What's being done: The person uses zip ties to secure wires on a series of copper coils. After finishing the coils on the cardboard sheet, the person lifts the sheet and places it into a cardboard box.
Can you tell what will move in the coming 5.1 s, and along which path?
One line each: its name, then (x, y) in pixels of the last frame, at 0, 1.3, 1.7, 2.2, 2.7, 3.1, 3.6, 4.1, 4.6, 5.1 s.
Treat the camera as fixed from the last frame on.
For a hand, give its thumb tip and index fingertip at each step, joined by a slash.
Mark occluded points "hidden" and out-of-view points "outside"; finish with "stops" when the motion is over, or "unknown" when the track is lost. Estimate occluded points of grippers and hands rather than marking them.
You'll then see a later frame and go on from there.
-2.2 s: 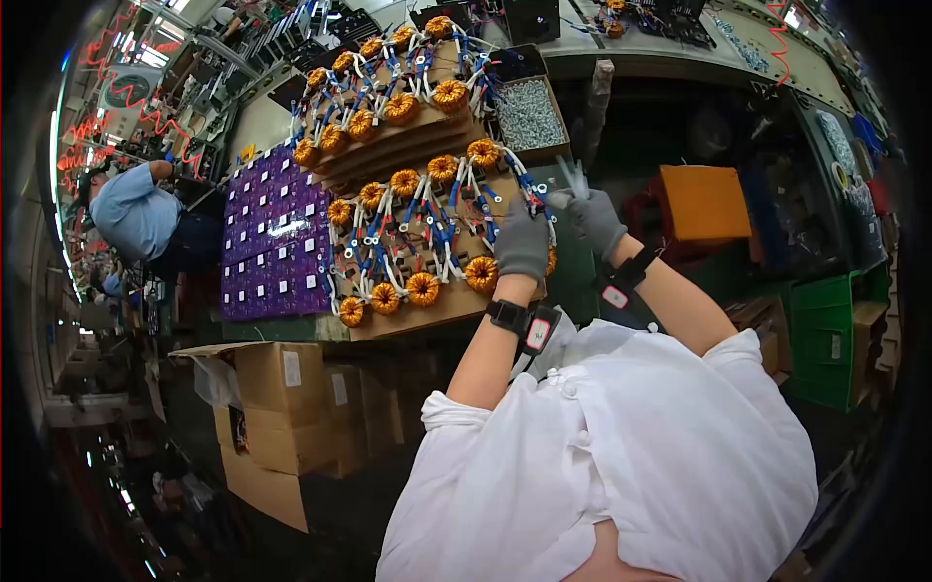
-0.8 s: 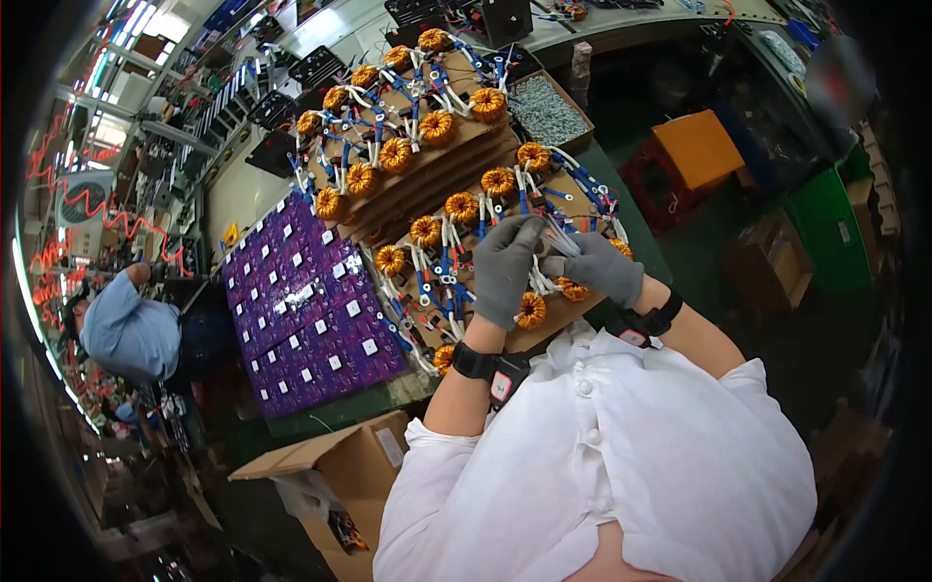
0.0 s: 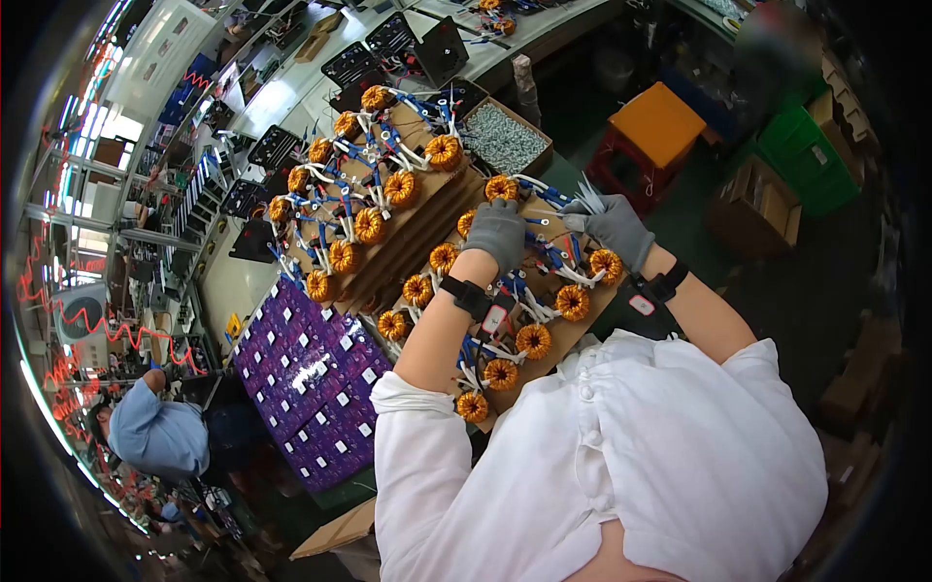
bundle of white zip ties: (590, 198) (529, 156) (521, 170) (528, 166) (535, 163) (531, 164) (542, 155) (518, 218) (530, 195) (523, 188)
left hand: (514, 245)/(514, 230) (503, 195)/(508, 182) (497, 200)/(492, 196) (491, 189)/(500, 190) (500, 194)/(502, 195) (506, 192)/(497, 185) (522, 247)/(518, 204) (481, 283)/(494, 265) (472, 283)/(481, 262) (483, 277)/(490, 262)
right hand: (569, 220)/(565, 214) (518, 177)/(520, 178) (509, 191)/(512, 184) (515, 178)/(518, 188) (517, 176)/(520, 183) (511, 182)/(513, 181) (534, 169)/(530, 176) (504, 237)/(504, 235) (515, 214)/(517, 215) (510, 207)/(510, 209)

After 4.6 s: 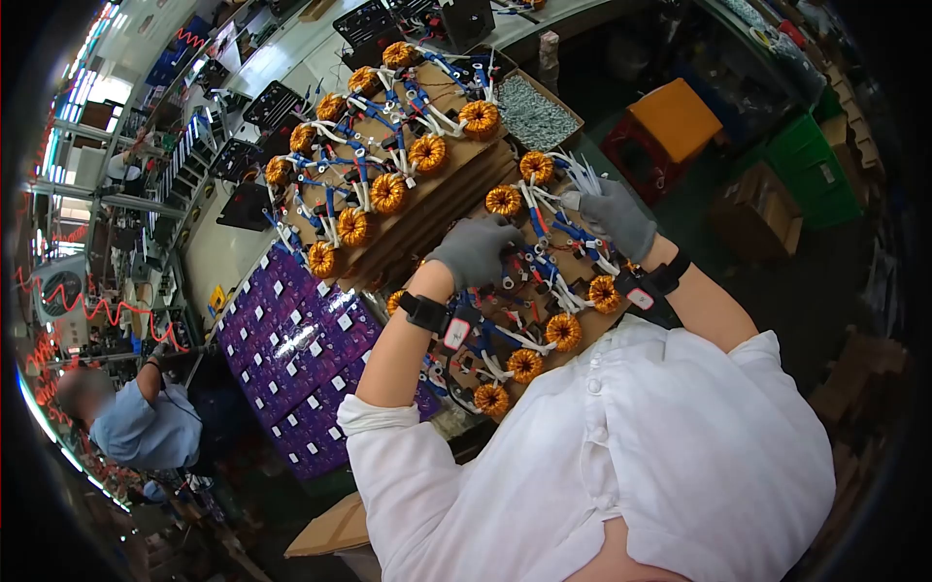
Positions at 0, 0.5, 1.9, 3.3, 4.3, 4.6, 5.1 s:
bundle of white zip ties: (584, 178) (576, 169) (524, 171) (521, 166) (529, 202) (547, 162) (519, 199)
left hand: (505, 266)/(514, 244) (517, 260)/(524, 244) (513, 201)/(503, 189) (505, 214)/(505, 209) (536, 247)/(527, 220) (535, 268)/(522, 228) (481, 296)/(484, 280)
right hand: (567, 196)/(566, 197) (561, 188)/(559, 190) (517, 191)/(526, 189) (510, 180)/(519, 194) (520, 229)/(523, 227) (543, 170)/(537, 186) (509, 218)/(507, 221)

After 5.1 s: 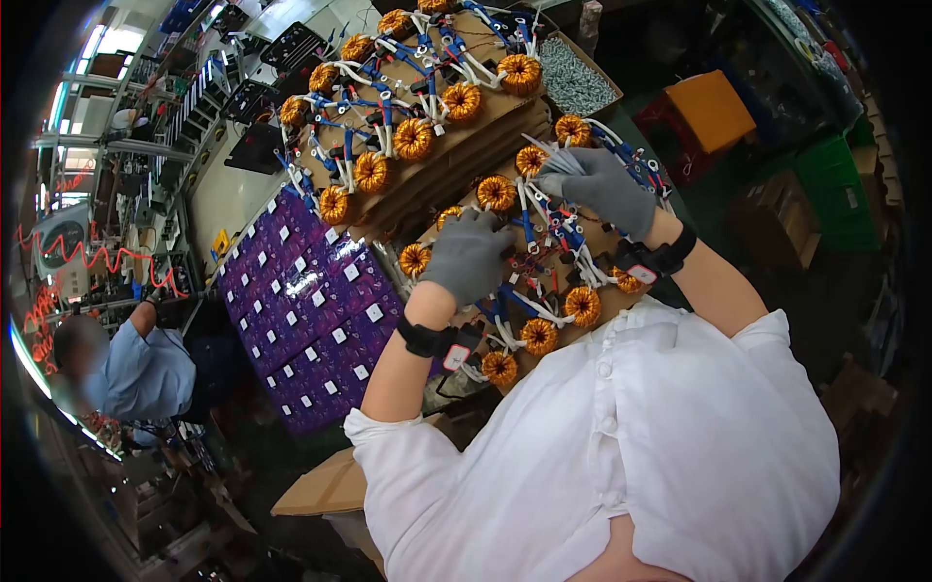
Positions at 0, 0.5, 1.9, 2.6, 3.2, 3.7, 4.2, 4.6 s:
bundle of white zip ties: (559, 160) (529, 163) (507, 97) (527, 160) (559, 206) (548, 199) (541, 201) (533, 197)
left hand: (503, 258)/(507, 242) (501, 246)/(502, 231) (499, 210)/(494, 190) (501, 240)/(508, 215) (506, 224)/(502, 201) stops
right hand: (547, 179)/(543, 182) (529, 177)/(520, 180) (491, 125)/(485, 115) (522, 215)/(518, 208) (547, 227)/(541, 238) (539, 215)/(546, 216) (533, 219)/(540, 220) (522, 213)/(532, 213)

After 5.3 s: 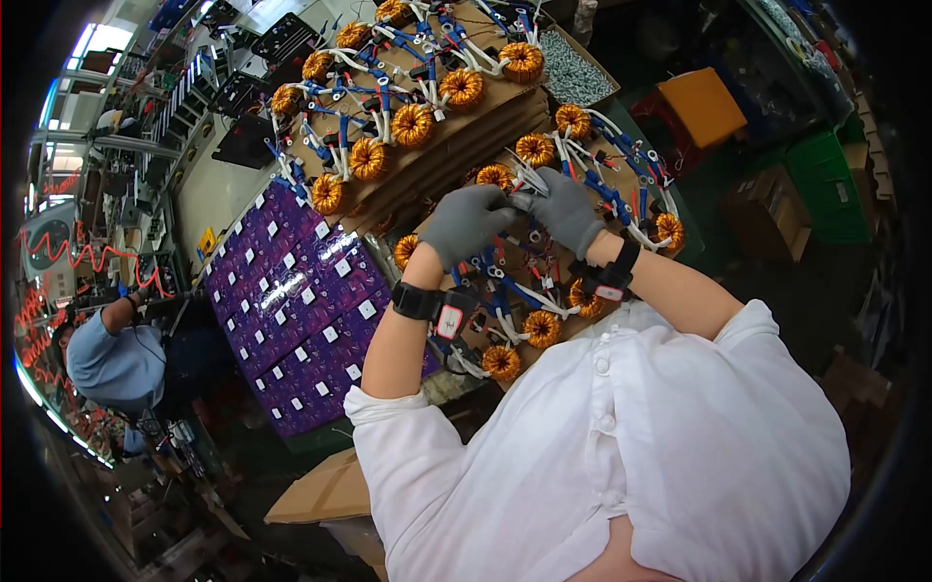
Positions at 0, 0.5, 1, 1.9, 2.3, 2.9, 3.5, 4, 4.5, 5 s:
bundle of white zip ties: (532, 179) (542, 176) (540, 177) (534, 183) (532, 168) (487, 188) (504, 196) (479, 204) (460, 212) (456, 208)
left hand: (506, 212)/(503, 206) (503, 212)/(505, 206) (510, 206)/(507, 203) (520, 222)/(506, 195) (480, 255)/(478, 236) (455, 277)/(463, 259) (465, 254)/(465, 225) (445, 241)/(447, 225) (457, 243)/(445, 224) (439, 239)/(437, 227)
right hand: (514, 197)/(531, 190) (528, 187)/(524, 191) (523, 194)/(521, 193) (519, 205)/(520, 210) (526, 175)/(514, 182) (485, 208)/(483, 204) (492, 219)/(492, 220) (473, 229)/(478, 224) (458, 229)/(463, 222) (451, 235)/(459, 217)

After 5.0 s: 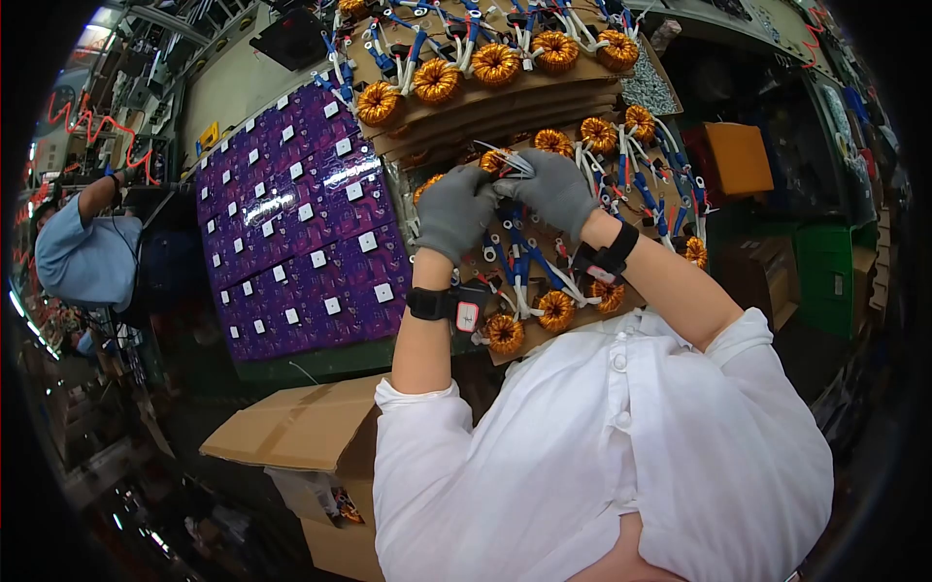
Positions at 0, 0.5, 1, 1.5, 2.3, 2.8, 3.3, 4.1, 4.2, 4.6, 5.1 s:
bundle of white zip ties: (513, 162) (523, 158) (532, 153) (519, 178) (519, 179) (517, 178) (490, 181) (491, 161) (490, 167) (475, 186) (479, 181)
left hand: (485, 186)/(484, 174) (485, 193)/(492, 181) (497, 193)/(498, 188) (515, 187)/(505, 160) (447, 259)/(459, 248) (454, 225)/(450, 196) (463, 218)/(447, 197) (455, 225)/(448, 199) (456, 224)/(449, 198) (454, 219)/(443, 207) (451, 223)/(452, 219)
right hand: (500, 186)/(510, 171) (511, 180)/(514, 176) (521, 173)/(516, 178) (508, 195)/(509, 192) (506, 194)/(511, 199) (498, 201)/(498, 201) (482, 200)/(490, 202) (482, 191)/(489, 194) (476, 193)/(482, 195) (468, 213)/(480, 205) (470, 207)/(472, 201)

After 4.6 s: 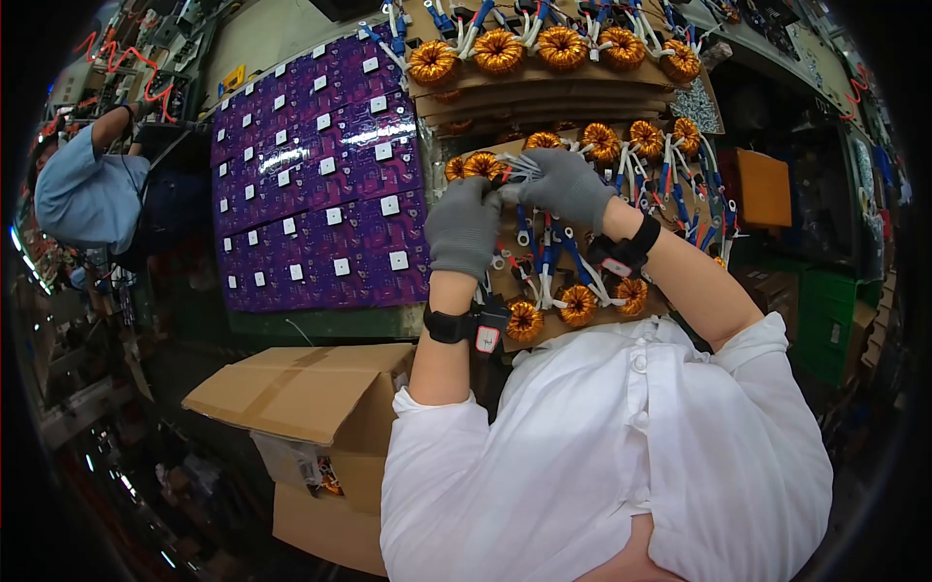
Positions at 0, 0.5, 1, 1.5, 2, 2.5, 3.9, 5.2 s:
bundle of white zip ties: (521, 166) (526, 162) (532, 152) (533, 152) (531, 152) (531, 153) (509, 182) (732, 286)
cardboard sheet with copper coils: (587, 224) (587, 224) (587, 224) (587, 224) (587, 224) (587, 224) (587, 224) (608, 223)
left hand: (493, 196)/(483, 181) (493, 199)/(491, 196) (501, 194)/(501, 193) (503, 197)/(502, 195) (496, 197)/(498, 195) (498, 196)/(498, 195) (516, 194)/(502, 173) (489, 147)/(481, 140)
right hand: (510, 192)/(522, 186) (514, 186)/(515, 180) (514, 173)/(517, 177) (514, 177)/(520, 181) (511, 178)/(516, 180) (512, 179)/(514, 180) (506, 207)/(506, 203) (724, 286)/(723, 303)

